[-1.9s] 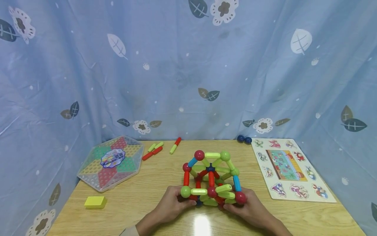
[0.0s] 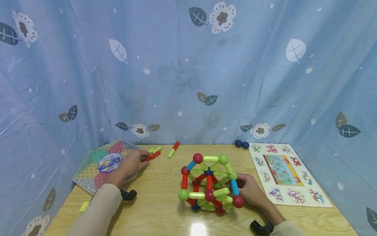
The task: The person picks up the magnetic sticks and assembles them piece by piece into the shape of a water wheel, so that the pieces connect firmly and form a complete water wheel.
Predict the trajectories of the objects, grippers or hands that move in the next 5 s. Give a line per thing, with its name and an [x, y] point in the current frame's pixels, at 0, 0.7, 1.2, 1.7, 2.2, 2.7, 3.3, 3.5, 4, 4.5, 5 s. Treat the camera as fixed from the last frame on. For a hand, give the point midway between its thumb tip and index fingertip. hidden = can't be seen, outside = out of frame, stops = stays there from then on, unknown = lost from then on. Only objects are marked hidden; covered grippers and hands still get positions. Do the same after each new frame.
red magnetic stick: [148, 159] [170, 165] [202, 187] [202, 190] [192, 182] stops
dark blue magnetic ball: [246, 146] [246, 146] [246, 146] [246, 146] [246, 146] [246, 146] [244, 145] [245, 142] [204, 165] [193, 179] [187, 172]
left hand: [150, 159] [172, 163] [206, 188] [197, 180] [189, 177] [198, 182] stops

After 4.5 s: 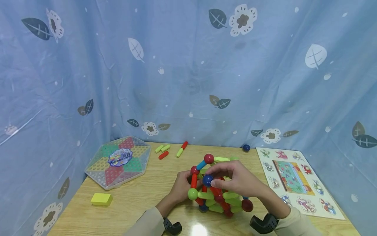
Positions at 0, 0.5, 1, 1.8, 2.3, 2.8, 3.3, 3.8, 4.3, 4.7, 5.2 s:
magnetic stick-and-ball wheel structure: [219, 188] [218, 187] [219, 185] [212, 180] stops
dark blue magnetic ball: [208, 180] [203, 173] stops
dark blue magnetic ball: [246, 148] [246, 148] [246, 148] [246, 148] [249, 145] [245, 156] [234, 182] [235, 184] stops
left hand: [204, 182] [204, 181] [203, 181] [197, 177] [198, 178] [197, 178] [197, 178] [197, 178] [197, 178] [177, 172] [164, 155]
right hand: [211, 180] [227, 176] [269, 161] [263, 146] [250, 147] [248, 158] [237, 182] [240, 182] [244, 175] [226, 182] [224, 183]

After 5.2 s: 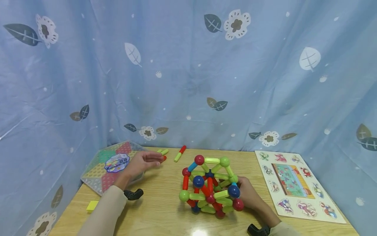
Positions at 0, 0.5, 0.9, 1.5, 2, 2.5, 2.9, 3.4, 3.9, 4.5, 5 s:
red magnetic stick: [164, 159] [164, 160] [178, 168] [190, 185] [192, 187] [191, 190] [191, 193] stops
lime green magnetic stick: [178, 157] [178, 157] [178, 157] [178, 157] [178, 157] [178, 157] [178, 157] [178, 157] [179, 155] [184, 161] [190, 167]
left hand: [161, 160] [166, 161] [180, 168] [194, 186] [196, 188] [196, 188] [182, 182] [172, 160] [181, 155] [178, 162] [191, 161]

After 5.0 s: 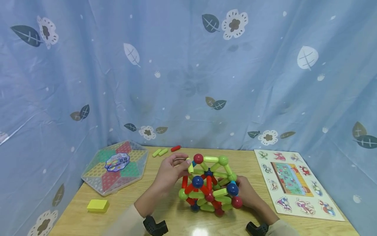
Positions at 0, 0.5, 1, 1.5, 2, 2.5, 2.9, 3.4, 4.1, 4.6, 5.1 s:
magnetic stick-and-ball wheel structure: [210, 185] [210, 185] [210, 186] [201, 189] [179, 188] [176, 187] [177, 188] [177, 187] stops
red magnetic stick: [176, 148] [176, 148] [176, 148] [176, 148] [176, 148] [176, 148] [165, 150] [179, 157] [208, 187] [206, 193] [198, 196]
lime green magnetic stick: [190, 166] [198, 171] [199, 172] [146, 178] stops
dark blue magnetic ball: [233, 189] [233, 189] [233, 189] [233, 189] [233, 189] [233, 189] [233, 189] [233, 189] [233, 189] [196, 191] [193, 188]
left hand: [190, 160] [196, 160] [194, 160] [182, 187] [167, 187] [164, 185] [164, 184] [164, 185] [146, 167] [198, 188] [198, 189]
right hand: [222, 186] [222, 186] [221, 187] [212, 190] [198, 166] [181, 148] [176, 150] [189, 158] [215, 182] [210, 185] [203, 191]

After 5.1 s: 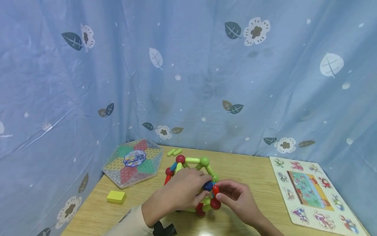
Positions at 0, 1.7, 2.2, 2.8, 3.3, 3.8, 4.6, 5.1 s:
magnetic stick-and-ball wheel structure: [193, 185] [191, 186] [182, 185] stops
red magnetic stick: [216, 191] [203, 193] stops
lime green magnetic stick: [177, 152] [177, 152] [177, 152] [176, 153] [193, 159] [215, 166] [199, 170] [198, 173]
dark blue magnetic ball: [208, 186] [197, 184] stops
left hand: [212, 189] [179, 184] [168, 185] [169, 186] [169, 185] [171, 185] stops
right hand: [217, 191] [214, 158] [189, 150] [178, 151] [193, 159] [214, 163] [203, 171] [198, 173]

